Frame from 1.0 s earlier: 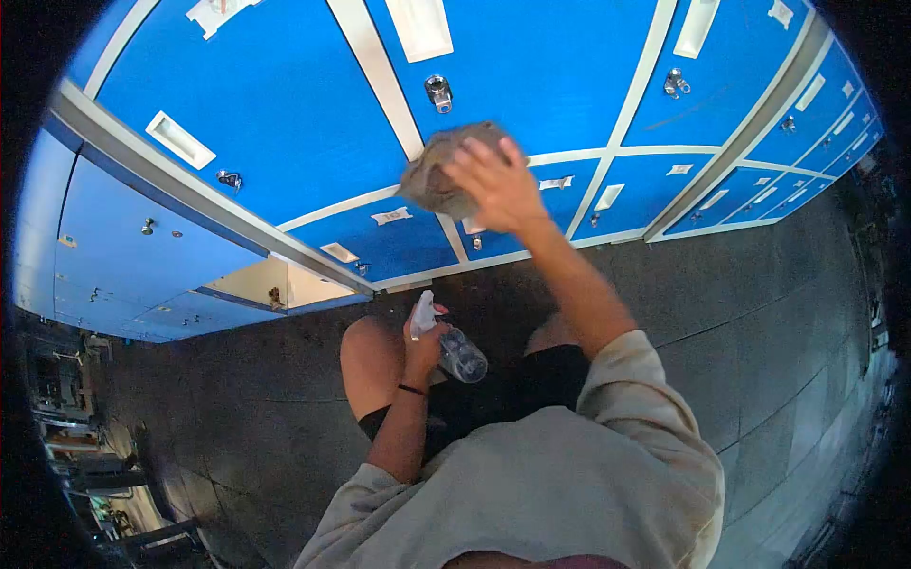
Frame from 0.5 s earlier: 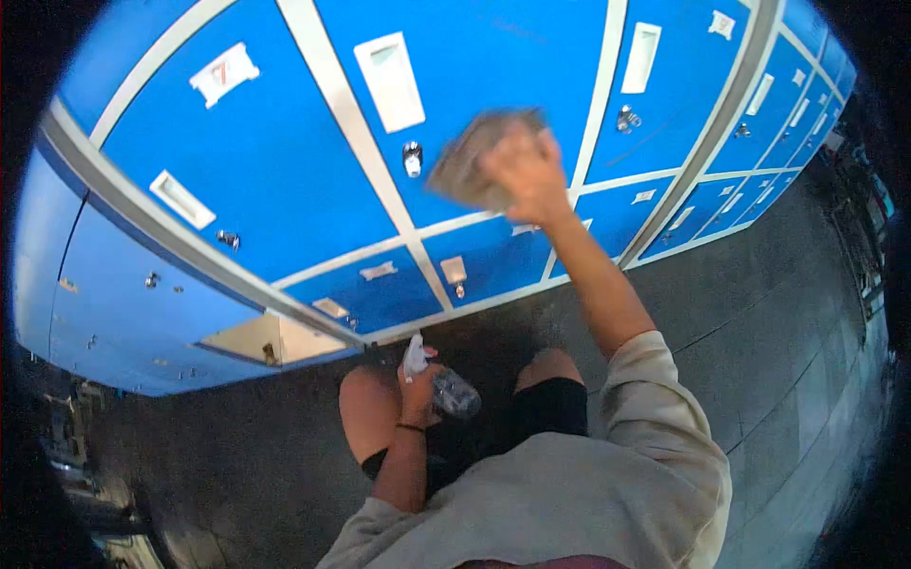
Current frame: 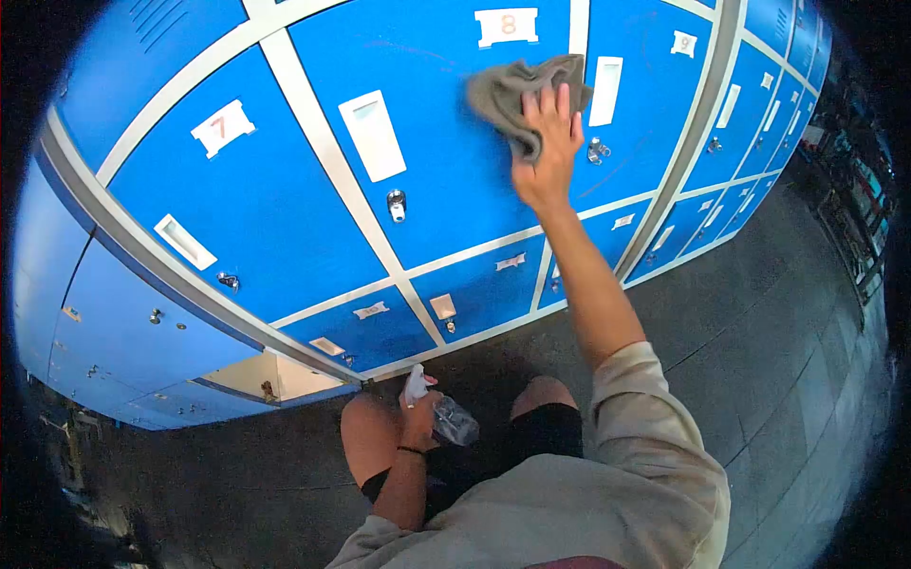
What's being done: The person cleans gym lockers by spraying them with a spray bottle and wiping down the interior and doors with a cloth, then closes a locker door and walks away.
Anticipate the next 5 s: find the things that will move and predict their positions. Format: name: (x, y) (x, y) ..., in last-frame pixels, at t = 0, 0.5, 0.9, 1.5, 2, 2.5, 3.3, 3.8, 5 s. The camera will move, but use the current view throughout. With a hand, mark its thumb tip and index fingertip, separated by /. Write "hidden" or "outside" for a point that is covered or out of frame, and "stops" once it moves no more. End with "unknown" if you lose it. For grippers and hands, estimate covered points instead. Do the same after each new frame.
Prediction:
grey-brown cleaning cloth: (524, 100) (490, 100) (451, 98) (353, 86) (375, 97) (449, 87) (396, 97) (403, 130) (595, 335)
clear spray bottle with white nozzle: (446, 413) (443, 413) (440, 412) (436, 405) (435, 404) (436, 406) (446, 412) (446, 408) (463, 400)
left hand: (436, 393)/(426, 371) (435, 394)/(429, 381) (433, 390)/(426, 378) (430, 384)/(424, 373) (431, 381)/(426, 368) (433, 385)/(427, 369) (444, 391)/(438, 380) (445, 388)/(439, 378) (474, 389)/(456, 374)
right hand: (500, 156)/(513, 109) (452, 149)/(473, 98) (431, 141)/(447, 90) (366, 139)/(364, 88) (379, 146)/(381, 109) (427, 140)/(435, 98) (411, 159)/(409, 113) (411, 185)/(412, 143) (615, 316)/(599, 312)

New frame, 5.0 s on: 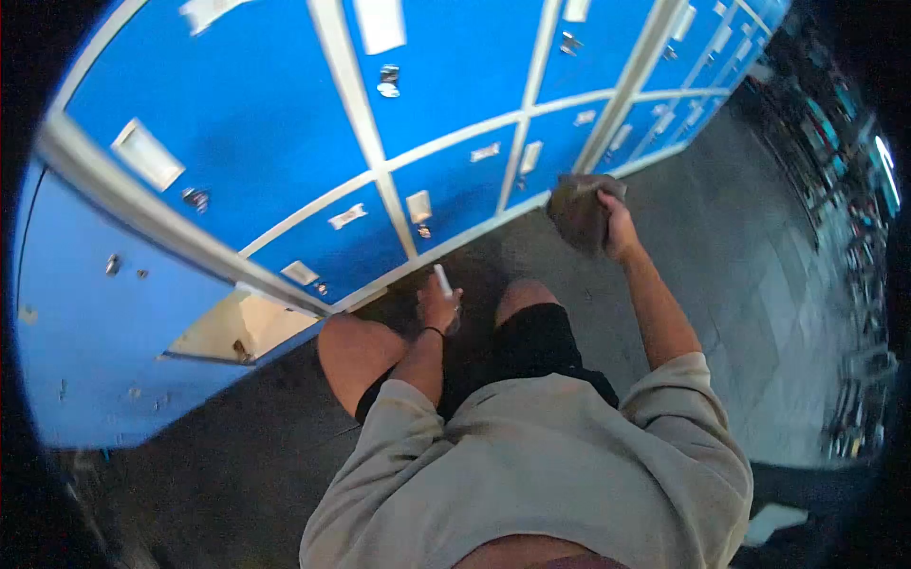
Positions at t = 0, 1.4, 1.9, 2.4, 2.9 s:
grey-brown cleaning cloth: (582, 211) hidden hidden hidden (784, 16)
clear spray bottle with white nozzle: (450, 306) (471, 309) stops
left hand: (460, 290)/(439, 279) (715, 203)/(712, 212) unknown

